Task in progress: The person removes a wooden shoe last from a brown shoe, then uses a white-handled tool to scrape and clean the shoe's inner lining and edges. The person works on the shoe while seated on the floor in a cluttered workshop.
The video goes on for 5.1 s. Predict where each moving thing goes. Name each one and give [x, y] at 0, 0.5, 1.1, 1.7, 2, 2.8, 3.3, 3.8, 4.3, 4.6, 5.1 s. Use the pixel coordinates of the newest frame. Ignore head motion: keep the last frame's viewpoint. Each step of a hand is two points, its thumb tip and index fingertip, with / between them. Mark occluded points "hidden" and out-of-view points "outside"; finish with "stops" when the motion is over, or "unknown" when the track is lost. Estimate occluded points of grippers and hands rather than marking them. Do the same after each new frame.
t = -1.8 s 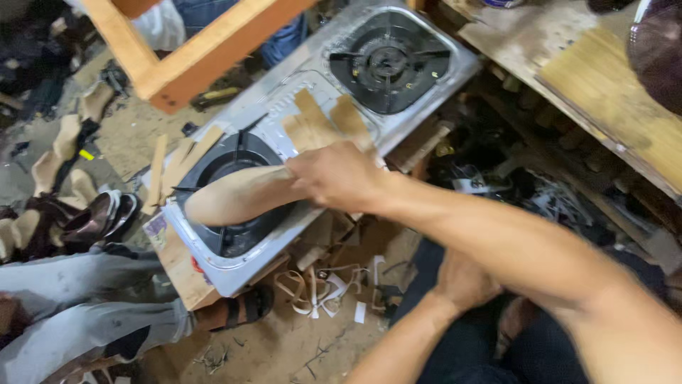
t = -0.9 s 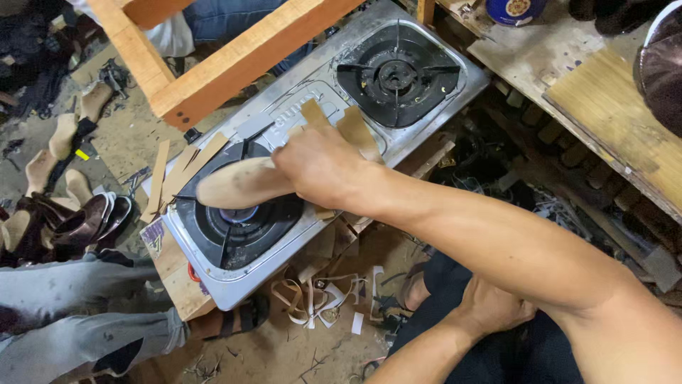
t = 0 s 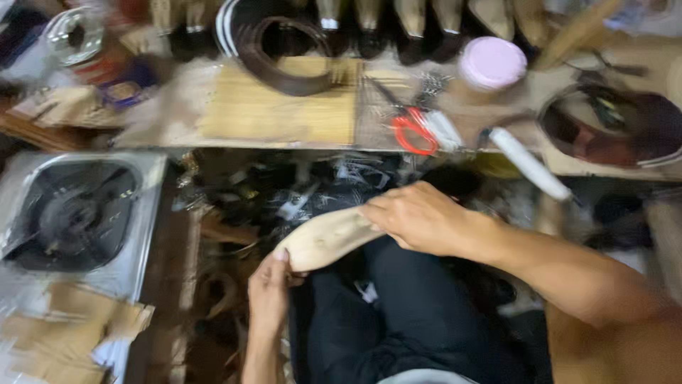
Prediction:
wooden shoe last: [330, 237] [352, 239] [346, 243] [333, 252] [345, 254] [357, 238] [357, 238] [357, 238] [357, 238] [357, 238] [359, 225]
glossy brown shoe upper: [277, 45] [277, 45] [277, 45] [277, 45] [282, 55] [295, 86] [317, 186] [297, 206] [259, 96] [268, 96] [268, 96]
glossy brown shoe upper: [610, 126] [610, 126] [610, 126] [610, 126] [610, 126] [610, 126] [610, 126] [610, 126] [610, 126] [614, 109] [580, 98]
left hand: [280, 252]/[296, 253] [296, 252]/[296, 248] [287, 252]/[283, 246] [271, 259]/[272, 247] [283, 254]/[281, 251] [348, 139]/[357, 117] [352, 255]/[362, 241] [347, 279]/[356, 268] [314, 156]/[315, 136] [317, 181]/[306, 156] [323, 212]/[309, 193]
right hand: [379, 228]/[365, 215] [471, 250]/[471, 246] [467, 363]/[467, 361] outside outside [469, 268]/[465, 250] [400, 254]/[397, 233] [438, 271]/[438, 241] [549, 134]/[581, 99] [572, 113]/[597, 110] [559, 126]/[577, 118]

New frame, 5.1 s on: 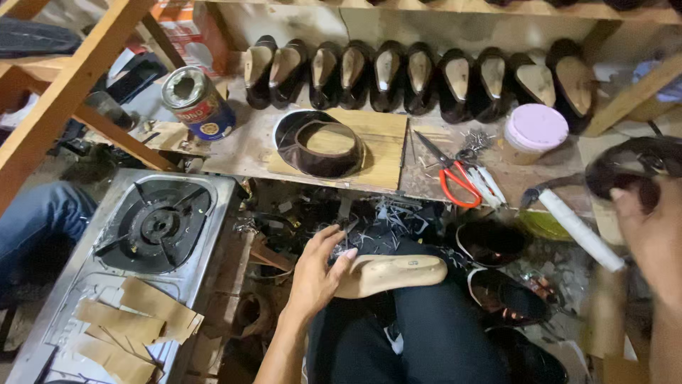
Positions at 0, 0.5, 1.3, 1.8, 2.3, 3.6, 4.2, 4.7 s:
wooden shoe last: [388, 274] [401, 267] [367, 258] [381, 255] [391, 270] [410, 304] [406, 302] [414, 314]
glossy brown shoe upper: [318, 144] [318, 144] outside outside outside [379, 310] [379, 305] [389, 308]
left hand: [353, 256]/[343, 235] [391, 291]/[366, 251] [349, 262]/[339, 236] [374, 276]/[350, 236] [366, 282]/[356, 255] [326, 300]/[327, 305] [328, 298]/[328, 302] [317, 310]/[318, 314]
right hand: [614, 197]/[636, 191] [348, 166]/[345, 127] outside [121, 368]/[126, 383] [220, 367]/[206, 358] [462, 313]/[456, 286] [456, 315]/[452, 289] [468, 327]/[464, 291]

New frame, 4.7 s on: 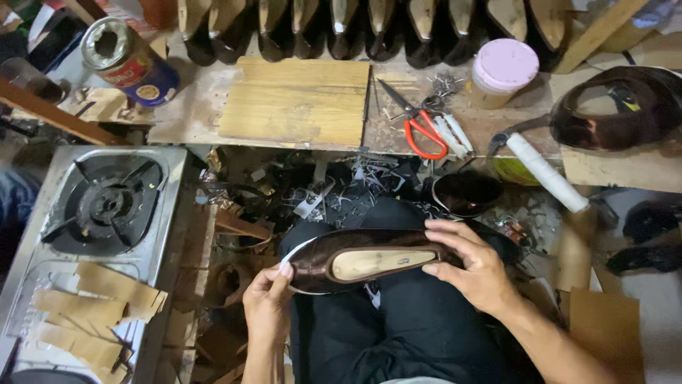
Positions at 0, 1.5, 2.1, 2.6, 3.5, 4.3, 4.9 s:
wooden shoe last: [376, 262] [382, 238] stops
glossy brown shoe upper: [352, 259] [341, 239] [343, 246] [343, 246] [343, 246] [343, 246] [361, 246]
small clear plastic piece: hidden hidden [242, 100] [326, 221] [380, 200] [379, 267] [432, 222]
left hand: [286, 268]/[288, 273] [304, 258]/[305, 265] [274, 248]/[276, 248] [314, 221]/[312, 203] [347, 203]/[346, 158] [361, 272]/[361, 267] [312, 257]/[311, 259]
right hand: [431, 271]/[427, 237] [252, 115]/[254, 90] [253, 101]/[252, 90] [329, 206]/[322, 203] [411, 204]/[397, 195] [393, 262]/[391, 257] [448, 227]/[447, 222]

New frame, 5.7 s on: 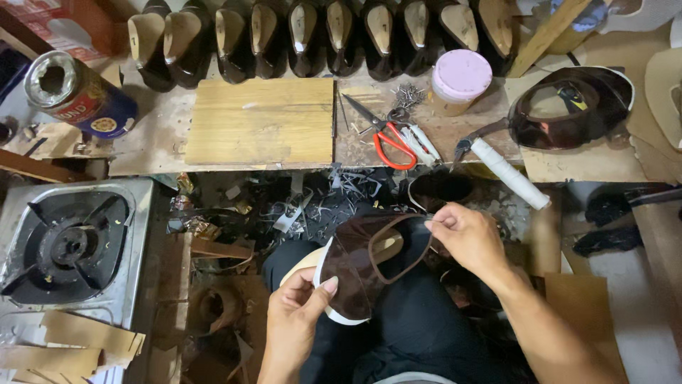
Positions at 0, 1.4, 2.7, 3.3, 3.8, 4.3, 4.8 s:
wooden shoe last: [378, 249] [354, 257] [361, 247] stops
glossy brown shoe upper: [365, 259] [330, 271] [332, 268] [342, 265] [340, 264] stops
small clear plastic piece: [424, 222] hidden [406, 225] [409, 218] [410, 227] [411, 226] [405, 224]
left hand: [331, 282]/[334, 273] [281, 284]/[285, 281] [289, 291]/[290, 284] [300, 291]/[298, 283] [299, 287]/[299, 278] stops
right hand: [430, 223]/[437, 223] [410, 247]/[396, 221] [409, 228]/[419, 230] [417, 220]/[422, 211] [420, 228]/[430, 228] [419, 228]/[432, 230] [410, 227]/[423, 227]

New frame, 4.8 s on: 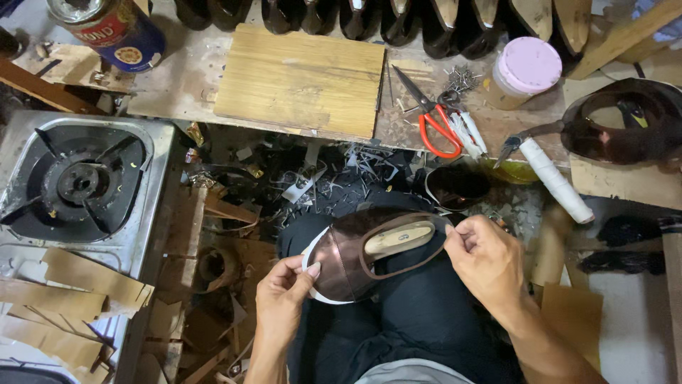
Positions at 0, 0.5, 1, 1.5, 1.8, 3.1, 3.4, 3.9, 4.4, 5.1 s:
wooden shoe last: [392, 240] [392, 240] [377, 246] [377, 245] [378, 243] [384, 271] [386, 270] [379, 274] [377, 264] [399, 257]
glossy brown shoe upper: [362, 252] [363, 252] [351, 257] [350, 255] [349, 258] [354, 259] [357, 259] [351, 263] [352, 262] [367, 266]
left hand: [314, 268]/[314, 261] [317, 268]/[315, 259] [301, 264]/[301, 266] [297, 263]/[298, 263] [308, 271]/[307, 272] [285, 286]/[285, 290] [293, 289]/[292, 294] [278, 282]/[278, 288] [282, 280]/[284, 283] [313, 290]/[312, 299]
right hand: [448, 229]/[461, 231] [439, 233]/[452, 235] [428, 243]/[435, 239] [432, 242]/[426, 222] [432, 240]/[425, 222] [449, 257]/[435, 229] [445, 253]/[436, 233] [445, 273]/[437, 254] [442, 264]/[437, 236] [456, 244]/[458, 232]

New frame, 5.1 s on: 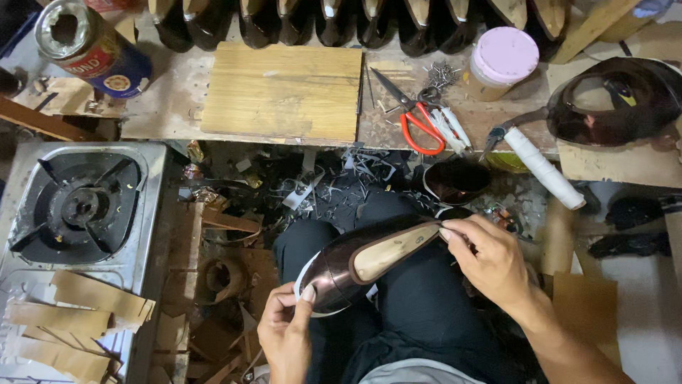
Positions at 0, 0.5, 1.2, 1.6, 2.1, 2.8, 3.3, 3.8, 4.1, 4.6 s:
wooden shoe last: [388, 254] [390, 249] [397, 247] [394, 248] [393, 247] [389, 251] [385, 261] [376, 277] [381, 274] [398, 265]
left hand: [308, 292]/[308, 301] [317, 294]/[311, 303] [329, 300]/[320, 304] [324, 297]/[319, 305] [323, 295]/[317, 304] [314, 293]/[313, 303] [304, 297]/[304, 300] [289, 298]/[289, 302] [290, 297]/[289, 300] [304, 286]/[301, 291]
right hand: [445, 236]/[446, 224] [445, 224]/[443, 215] [451, 229]/[448, 214] [445, 228]/[442, 213] [445, 225]/[447, 217] [445, 229]/[443, 220] [447, 244]/[433, 211] [449, 273]/[420, 244] [456, 260]/[432, 231] [469, 245]/[449, 231]

